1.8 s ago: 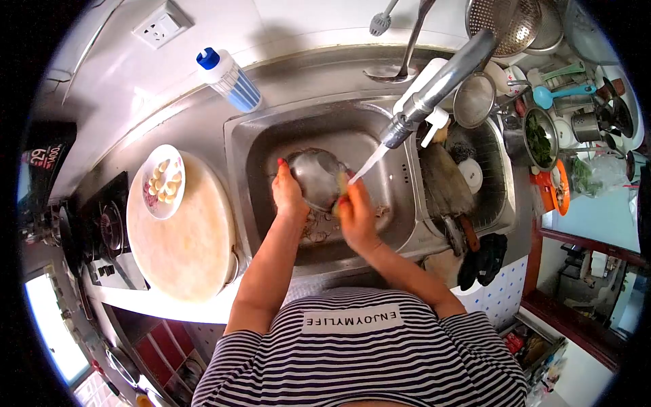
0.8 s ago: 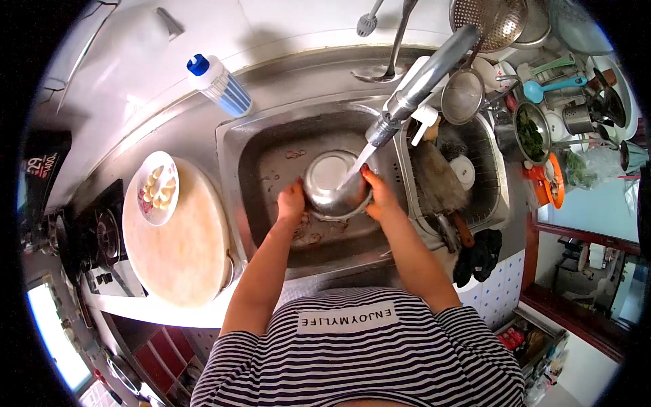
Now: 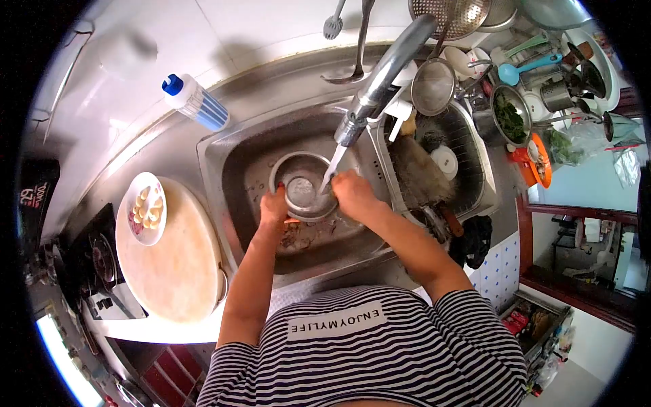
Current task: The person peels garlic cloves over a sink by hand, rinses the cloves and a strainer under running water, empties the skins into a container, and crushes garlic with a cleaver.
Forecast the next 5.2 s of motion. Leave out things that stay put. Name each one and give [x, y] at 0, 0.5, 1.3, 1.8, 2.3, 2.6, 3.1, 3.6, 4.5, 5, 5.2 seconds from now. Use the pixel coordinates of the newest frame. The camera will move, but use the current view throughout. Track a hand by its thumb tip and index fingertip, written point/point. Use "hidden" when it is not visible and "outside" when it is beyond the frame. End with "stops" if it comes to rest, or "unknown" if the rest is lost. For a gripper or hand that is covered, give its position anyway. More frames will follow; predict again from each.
stainless steel bowl: [303, 186] [319, 176] [319, 179] [321, 178] [332, 177] [321, 186] [326, 186] [313, 177] [417, 160] stops
steel-handled cleaver: [420, 178] [420, 178] [452, 176] [429, 184] [419, 178] [417, 178] [429, 203] stops
wooden-handled knife: [449, 217] [449, 217] [452, 219] [453, 237] [443, 224] [448, 222] [458, 218] [458, 218] [458, 218] hidden hidden
left hand: [282, 185]/[284, 194] [301, 186]/[296, 191] [300, 192]/[296, 193] [301, 188]/[300, 192] [312, 191]/[311, 194] [300, 196]/[297, 199] [304, 194]/[304, 201] [263, 207]/[272, 212] [270, 237]/[278, 238] [264, 242]/[269, 242] [259, 250]/[258, 245]
right hand: [342, 193]/[340, 186] [410, 184]/[417, 178] [456, 222]/[470, 207] [455, 224]/[452, 227] [448, 207]/[445, 210] [447, 211]/[449, 209] [339, 223]/[328, 206] [324, 176]/[322, 177] [447, 181]/[449, 183] [404, 125]/[401, 132] [402, 114]/[400, 126]

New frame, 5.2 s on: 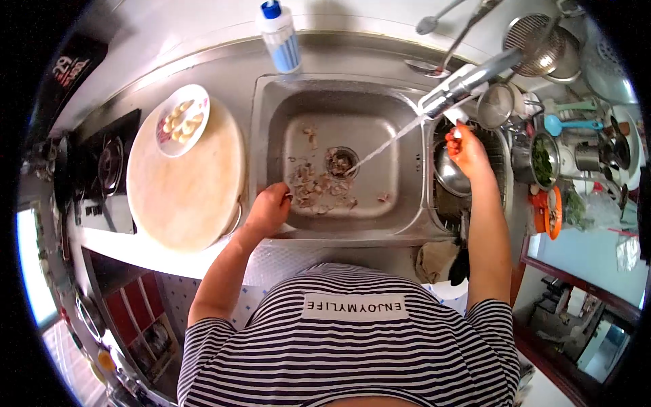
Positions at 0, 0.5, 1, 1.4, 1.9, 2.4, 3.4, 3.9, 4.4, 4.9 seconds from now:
pile of garlic skins: [321, 187] [321, 187] [306, 183] [332, 169] [341, 167] [337, 165] [338, 163] [341, 164] [341, 166] [339, 157]
left hand: [286, 197]/[286, 192] [283, 211]/[282, 203] stops
right hand: [458, 121]/[453, 131] [356, 181]/[367, 181] [289, 149]/[292, 138] [322, 184]/[316, 175] [348, 209]/[338, 211] [347, 154]/[350, 143] [352, 166]/[350, 152] [366, 157]/[366, 152] [363, 162]/[362, 157] [358, 160]/[357, 154]

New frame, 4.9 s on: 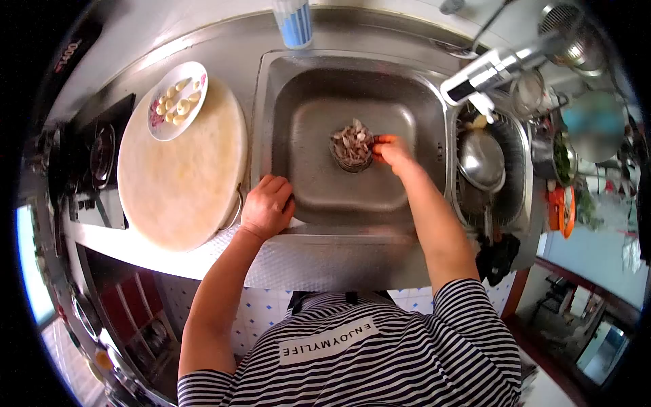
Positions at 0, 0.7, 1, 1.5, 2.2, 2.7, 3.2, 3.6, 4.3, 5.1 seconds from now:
metal sink strainer: [352, 146] [469, 219] [545, 280] [514, 256] hidden hidden [519, 263] [516, 270] [349, 151] [349, 151]
pile of garlic skins: [352, 143] [464, 212] [541, 273] [511, 255] hidden hidden hidden hidden hidden hidden
left hand: [289, 201]/[289, 194] [318, 213]/[321, 210] [463, 279]/[477, 271] [447, 258]/[449, 244] [446, 276]/[444, 261] [442, 278]/[435, 259] [449, 266]/[441, 244] [454, 289]/[458, 266] [333, 251]/[336, 242] [392, 92]/[406, 103]
right hand: [372, 147]/[371, 142] [480, 230]/[478, 223] [546, 286]/[545, 278] [514, 261]/[514, 260] [479, 250]/[481, 247] [482, 250]/[488, 248] [514, 273]/[514, 273] [523, 273]/[525, 265] [426, 145]/[428, 143] [418, 101]/[404, 102]

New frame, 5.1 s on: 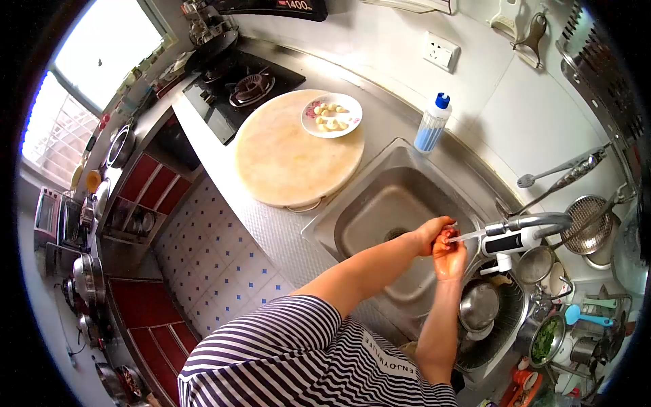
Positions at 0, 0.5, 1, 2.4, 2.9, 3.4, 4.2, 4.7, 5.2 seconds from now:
steel-handled cleaver: [453, 333] [453, 333] [453, 333] [459, 332] [449, 352] [377, 247] [306, 151] [288, 169] [292, 171]
peeled garlic clove: hidden hidden hidden hidden hidden hidden [345, 150] [334, 155] [332, 153]
left hand: [450, 218]/[453, 230] [437, 224]/[434, 230] [449, 229]/[451, 230] [408, 274]/[402, 282] [367, 251]/[371, 249] [335, 122]/[335, 114] [332, 137]/[342, 139] [315, 146]/[334, 156] [311, 149]/[331, 157]
right hand: [461, 232]/[451, 228] [437, 226]/[433, 219] [445, 230]/[436, 225] [459, 345]/[468, 345] [446, 390]/[439, 395] [356, 293]/[365, 290] [334, 206]/[341, 173] [331, 227]/[335, 180] [336, 217]/[337, 178]

